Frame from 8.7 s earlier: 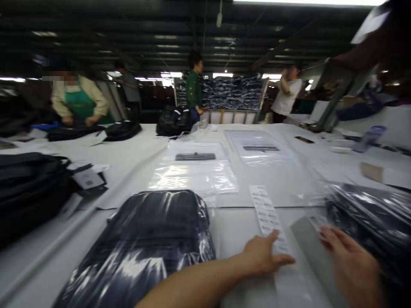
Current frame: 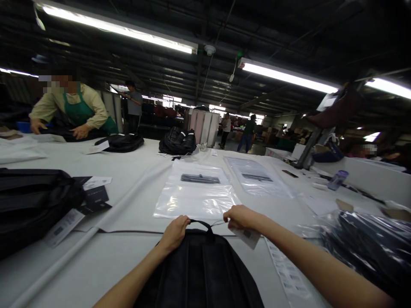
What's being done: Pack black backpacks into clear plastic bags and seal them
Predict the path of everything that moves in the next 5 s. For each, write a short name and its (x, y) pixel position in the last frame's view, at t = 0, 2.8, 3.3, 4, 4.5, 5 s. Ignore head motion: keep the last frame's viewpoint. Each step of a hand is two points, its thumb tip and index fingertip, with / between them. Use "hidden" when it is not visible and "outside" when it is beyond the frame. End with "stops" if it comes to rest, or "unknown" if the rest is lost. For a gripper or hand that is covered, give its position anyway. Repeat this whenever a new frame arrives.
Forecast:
black backpack: (200, 274) (198, 246) stops
right hand: (230, 227)/(227, 225) outside unknown

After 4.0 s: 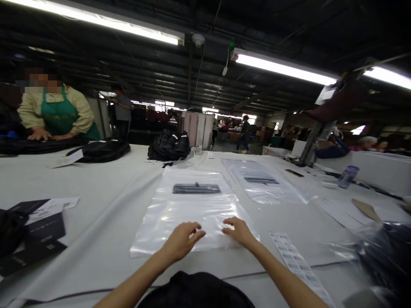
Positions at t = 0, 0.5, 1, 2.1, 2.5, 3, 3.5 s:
clear plastic bag: (195, 216) (197, 218) (196, 217) (197, 222) (201, 224) (195, 227) (195, 223)
left hand: (204, 237)/(202, 237) (201, 219)/(198, 227) (199, 222)/(195, 225) unknown
right hand: (226, 230)/(224, 227) (221, 211)/(222, 221) (215, 225)/(218, 222) (249, 231)/(250, 227) (263, 237)/(263, 227) (257, 247)/(253, 242) (248, 218)/(258, 231)

